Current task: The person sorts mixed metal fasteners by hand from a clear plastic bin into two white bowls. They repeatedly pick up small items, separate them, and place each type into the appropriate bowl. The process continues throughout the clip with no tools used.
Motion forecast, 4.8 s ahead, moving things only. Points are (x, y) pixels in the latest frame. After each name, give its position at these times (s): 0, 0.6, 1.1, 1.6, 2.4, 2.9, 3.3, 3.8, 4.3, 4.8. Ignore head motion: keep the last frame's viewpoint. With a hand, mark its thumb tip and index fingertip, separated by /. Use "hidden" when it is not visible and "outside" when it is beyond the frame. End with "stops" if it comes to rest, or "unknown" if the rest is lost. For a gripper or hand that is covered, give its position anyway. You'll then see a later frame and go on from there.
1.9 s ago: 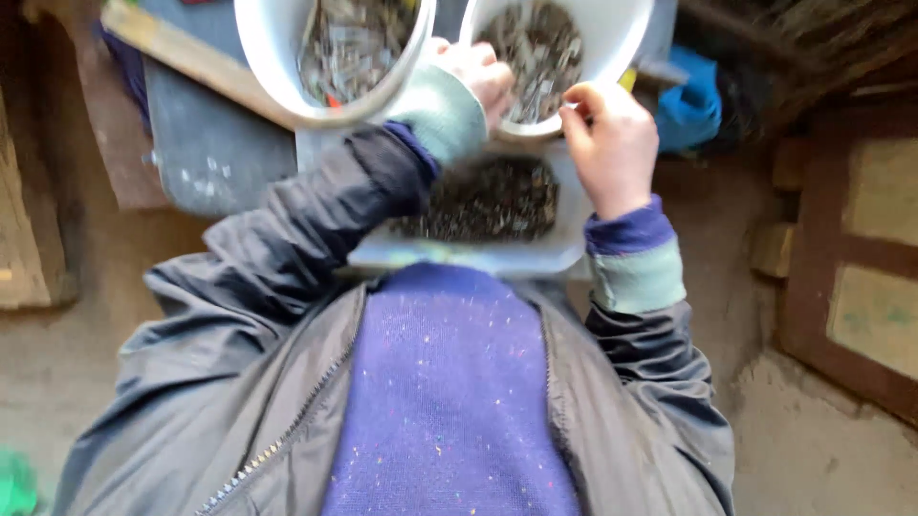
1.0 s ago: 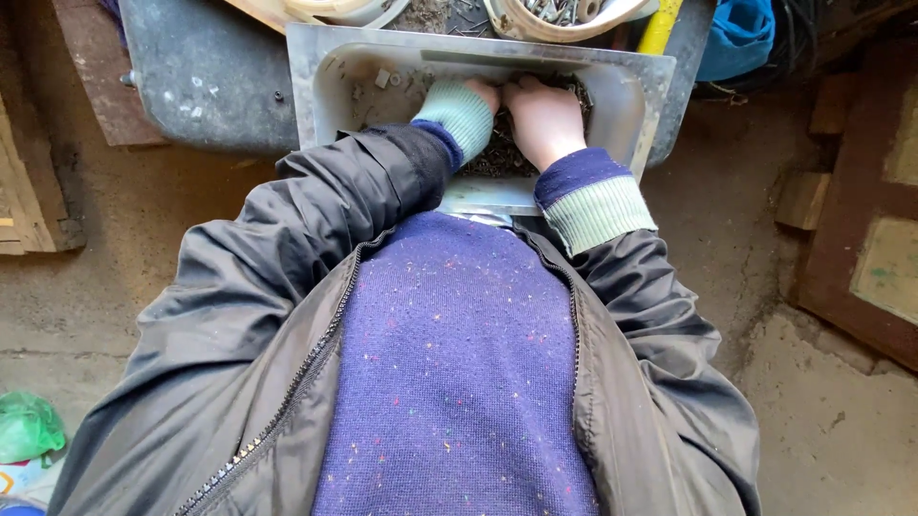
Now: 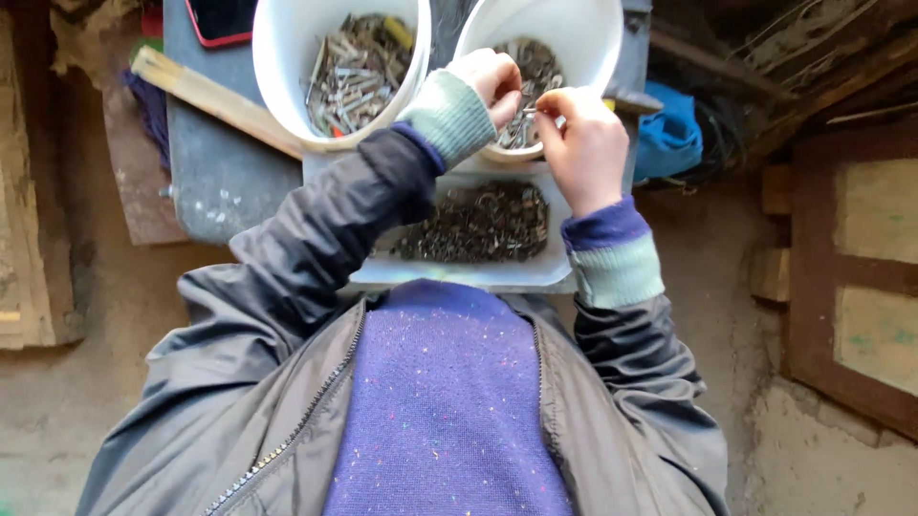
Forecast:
small metal fastener: hidden hidden hidden hidden (496, 238) (526, 127) hidden hidden hidden hidden
left hand: (514, 95)/(510, 93) (524, 93)/(518, 91) (512, 159)/(510, 156) (449, 229)/(446, 221) (451, 217)/(452, 216) (507, 129)/(509, 124) (520, 102)/(521, 97) (533, 162)/(506, 130) (473, 223)/(474, 222) (472, 224)/(478, 210)
right hand: (541, 114)/(540, 108) (528, 108)/(534, 97) (534, 192)/(530, 187) (489, 238)/(485, 227) (494, 226)/(494, 227) (532, 125)/(535, 124) (532, 103)/(531, 98) (537, 111)/(539, 114) (492, 231)/(489, 221) (494, 228)/(495, 222)

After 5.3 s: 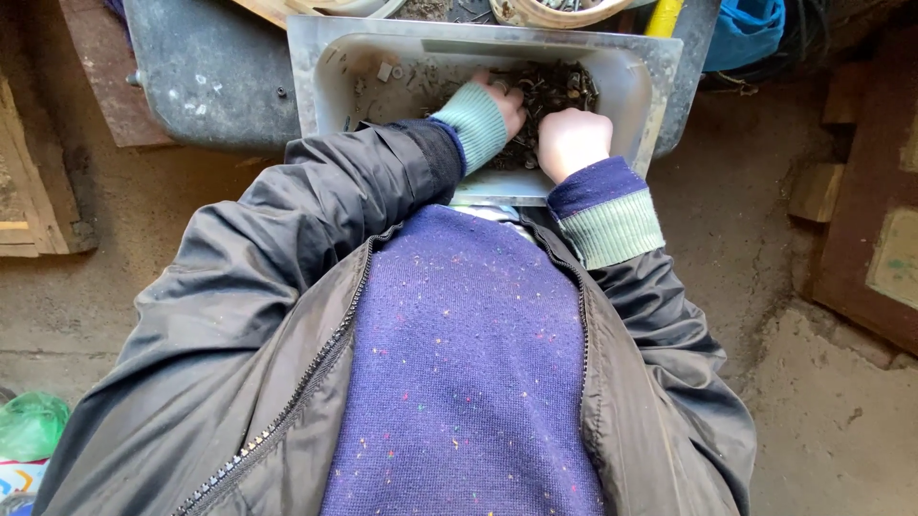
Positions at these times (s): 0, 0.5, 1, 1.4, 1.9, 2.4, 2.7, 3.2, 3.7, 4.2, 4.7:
small silver bolt: hidden hidden hidden hidden hidden hidden hidden hidden (500, 105) outside hidden
left hand: (511, 119)/(511, 114) (499, 132)/(502, 107) outside outside (367, 22)/(356, 20) (450, 130)/(450, 134) (470, 155)/(478, 150) (468, 147)/(471, 139) (481, 83)/(484, 71) outside outside
right hand: (559, 145)/(553, 156) (517, 129)/(519, 125) outside outside (420, 13)/outside (515, 147)/(510, 138) (508, 155)/(500, 146) (510, 155)/(514, 153) (502, 107)/(507, 99) outside outside

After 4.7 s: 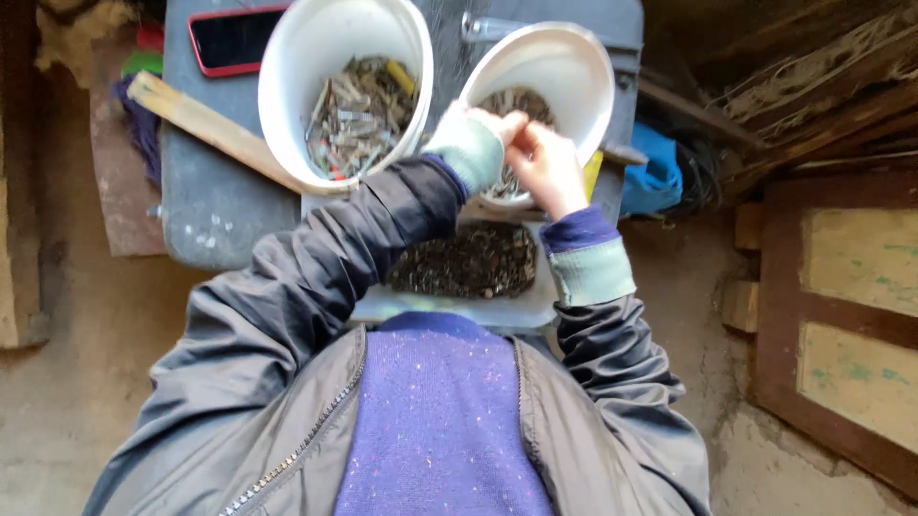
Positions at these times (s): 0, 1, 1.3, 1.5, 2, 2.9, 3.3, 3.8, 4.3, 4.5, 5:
silver threaded bolt: hidden hidden hidden hidden hidden hidden hidden hidden hidden (476, 246) (502, 216)
left hand: (502, 143)/(515, 130) (453, 243)/(463, 227) (455, 249)/(467, 229) (458, 250)/(464, 237) (474, 239)/(464, 236) (497, 159)/(496, 152) (467, 195)/(464, 194) (457, 250)/(456, 243) (466, 244)/(466, 234) (471, 249)/(471, 241) (504, 211)/(483, 210)
right hand: (508, 150)/(509, 142) (477, 245)/(474, 234) (481, 249)/(480, 239) (476, 251)/(477, 248) (514, 236)/(512, 230) (510, 165)/(517, 160) (533, 214)/(539, 213) (492, 247)/(480, 231) (484, 238)/(483, 231) (481, 251)/(489, 245) (512, 218)/(517, 217)

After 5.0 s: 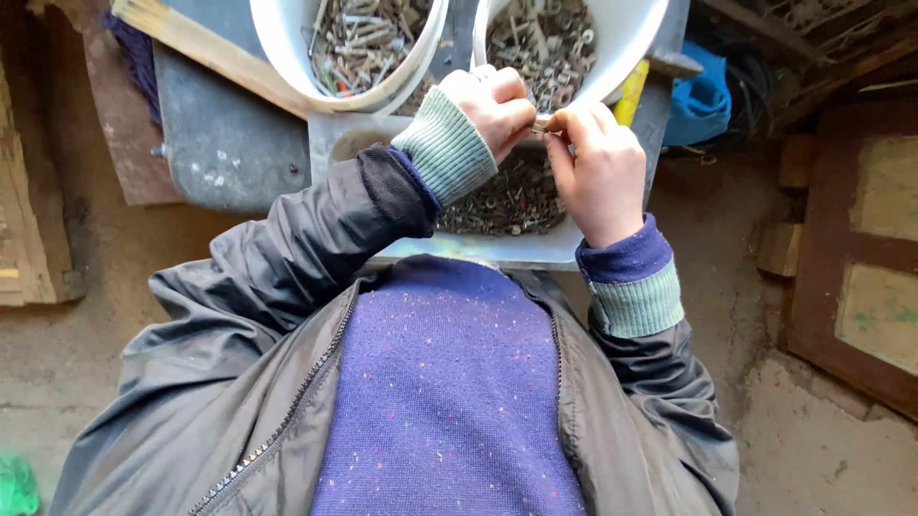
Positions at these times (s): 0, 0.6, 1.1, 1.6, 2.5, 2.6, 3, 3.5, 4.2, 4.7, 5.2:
left hand: (542, 121)/(517, 122) (545, 80)/(536, 77) (546, 80)/(540, 71) (485, 165)/(483, 166) (504, 191)/(510, 185) (506, 194)/(512, 185) (500, 202)/(511, 189) (483, 175)/(486, 174) (511, 183)/(510, 175) (541, 66)/(533, 60) (532, 67)/(533, 57)
right hand: (551, 131)/(557, 129) (556, 84)/(563, 81) (552, 92)/(563, 81) (548, 190)/(547, 179) (531, 202)/(528, 192) (529, 203)/(525, 191) (520, 204)/(518, 198) (510, 197)/(511, 195) (521, 178)/(524, 175) (552, 71)/(559, 73) (542, 58)/(548, 67)

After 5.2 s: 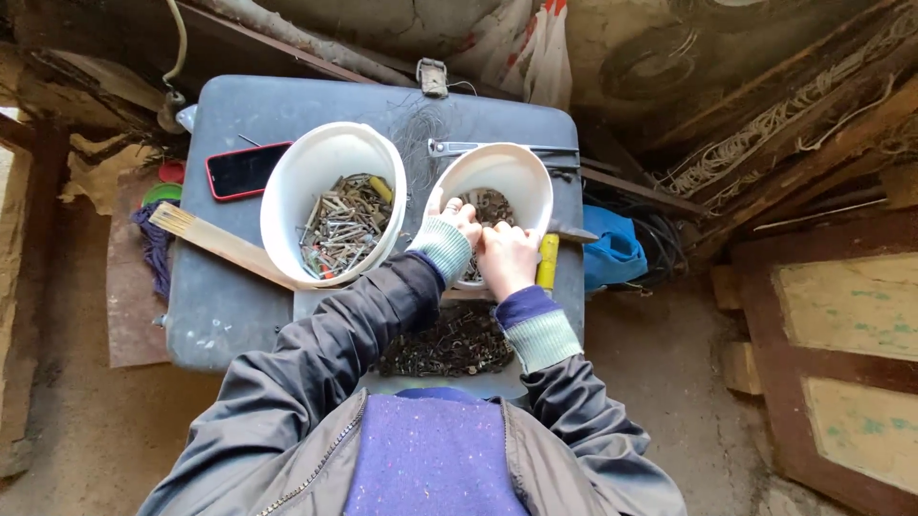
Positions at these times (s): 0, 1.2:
left hand: (472, 246)/(472, 239) (449, 314)/(450, 308)
right hand: (480, 238)/(485, 244) (474, 330)/(462, 318)

